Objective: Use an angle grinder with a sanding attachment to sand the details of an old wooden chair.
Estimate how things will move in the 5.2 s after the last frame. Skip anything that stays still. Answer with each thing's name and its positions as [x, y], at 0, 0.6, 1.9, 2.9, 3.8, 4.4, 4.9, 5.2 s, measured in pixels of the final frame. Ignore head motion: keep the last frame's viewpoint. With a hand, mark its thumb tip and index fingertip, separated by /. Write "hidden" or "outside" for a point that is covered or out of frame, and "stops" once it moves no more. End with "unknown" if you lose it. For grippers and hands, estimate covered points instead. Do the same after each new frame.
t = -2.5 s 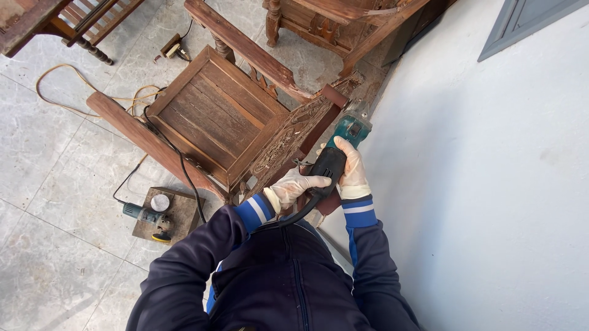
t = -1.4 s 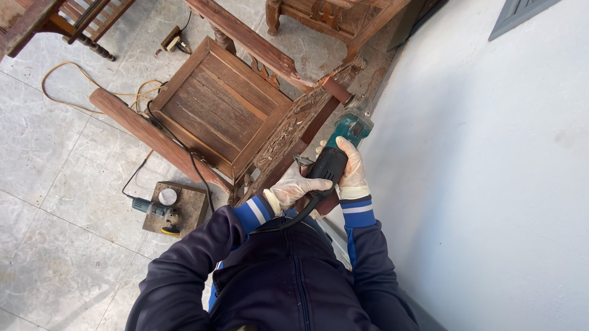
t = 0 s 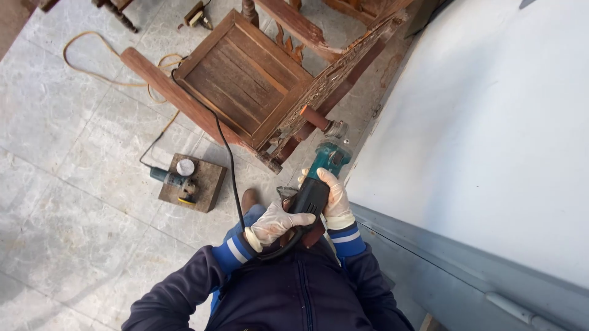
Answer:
teal and black angle grinder with sanding drum: [323, 168] [342, 141] [327, 165] [324, 176] [326, 162] [318, 183] [326, 162] [334, 131]
left hand: [313, 218]/[310, 209] [325, 176]/[321, 159] [310, 205]/[308, 199] [308, 218]/[305, 203] [311, 202]/[306, 192] [302, 226]/[302, 205] [309, 202]/[305, 198] [316, 166]/[315, 159]
right hand: [323, 171]/[309, 172] [345, 137]/[331, 137] [328, 160]/[314, 159] [326, 176]/[311, 172] [330, 159]/[315, 156] [320, 184]/[308, 177] [327, 161]/[314, 158] [337, 125]/[325, 125]

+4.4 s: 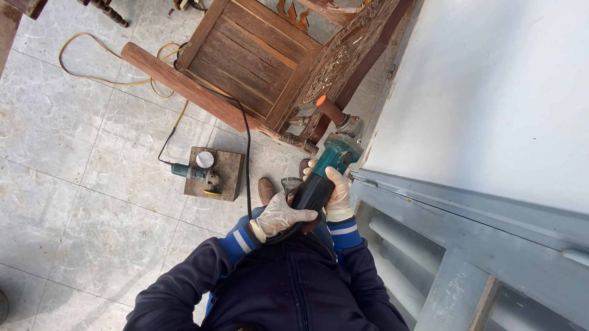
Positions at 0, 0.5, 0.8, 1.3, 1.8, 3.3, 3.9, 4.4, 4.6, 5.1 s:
teal and black angle grinder with sanding drum: [327, 169] [331, 146] [336, 112] [330, 140] [324, 171] [328, 162] [345, 142] [422, 57] [426, 17] outside
left hand: [316, 216]/[313, 194] [320, 191]/[315, 186] [321, 152]/[320, 145] [315, 185]/[314, 175] [310, 218]/[314, 200] [314, 207]/[312, 185] [333, 190]/[331, 177] [416, 101]/[410, 94] [422, 62]/[412, 56] [417, 16]/[406, 16]
right hand: [329, 171]/[315, 164] [333, 145]/[318, 144] [338, 105]/[325, 108] [329, 136]/[318, 136] [321, 169]/[310, 168] [327, 158]/[314, 157] [346, 140]/[329, 140] [424, 53]/[399, 59] [428, 19]/[402, 28] outside

